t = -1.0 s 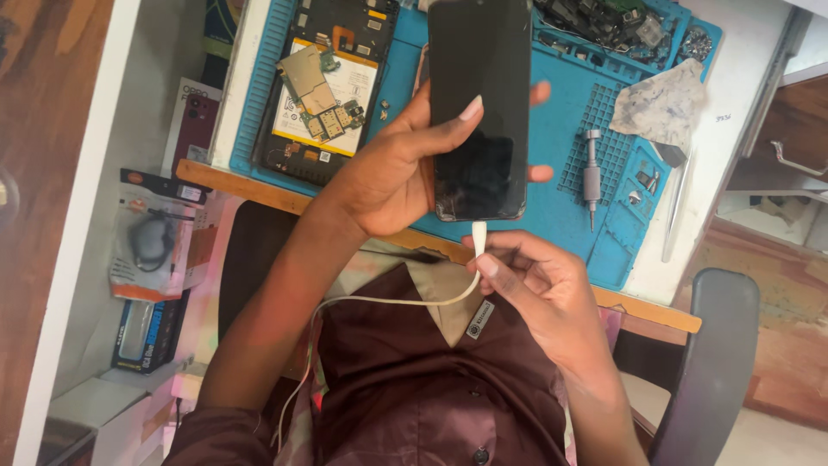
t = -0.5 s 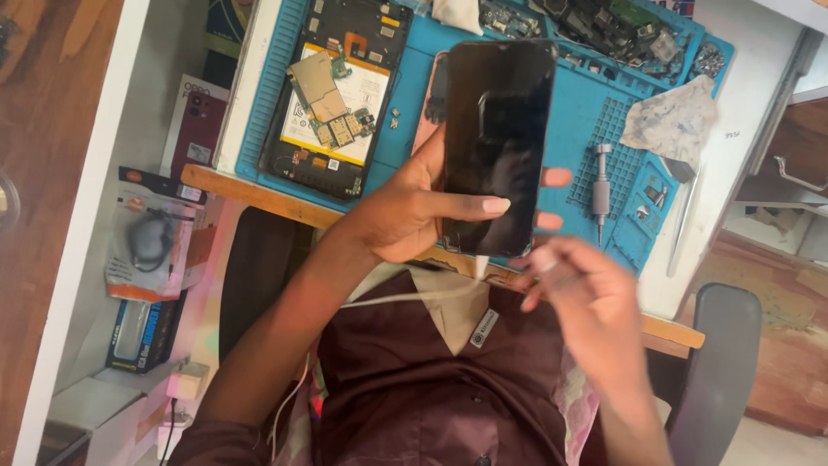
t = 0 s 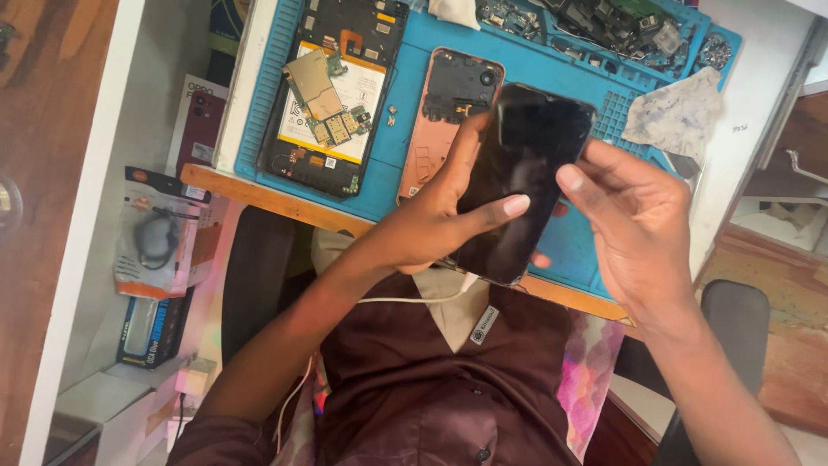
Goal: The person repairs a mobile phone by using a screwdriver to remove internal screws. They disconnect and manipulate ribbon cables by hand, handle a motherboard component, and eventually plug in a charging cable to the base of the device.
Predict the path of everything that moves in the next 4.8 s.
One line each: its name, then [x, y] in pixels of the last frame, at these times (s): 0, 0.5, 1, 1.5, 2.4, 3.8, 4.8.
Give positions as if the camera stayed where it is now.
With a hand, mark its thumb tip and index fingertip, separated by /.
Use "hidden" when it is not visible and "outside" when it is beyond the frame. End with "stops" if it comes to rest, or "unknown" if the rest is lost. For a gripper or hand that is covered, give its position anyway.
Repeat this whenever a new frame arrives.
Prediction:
black smartphone: [520, 185] [523, 178] [499, 192] [529, 194] [532, 180] [544, 178] [541, 182]
white charging cable: [382, 300] [401, 303] [408, 314] [419, 309] [420, 294] [306, 396] hidden
left hand: [526, 206]/[514, 101] [509, 175]/[522, 129] [465, 181]/[535, 209] [520, 212]/[499, 103] [551, 211]/[535, 111] [557, 222]/[549, 119] [557, 226]/[546, 120]
right hand: [568, 176]/[557, 157] [551, 231]/[577, 133] [532, 229]/[549, 154] [557, 236]/[572, 177] [577, 205]/[569, 158] [578, 205]/[571, 176] [578, 206]/[572, 160]

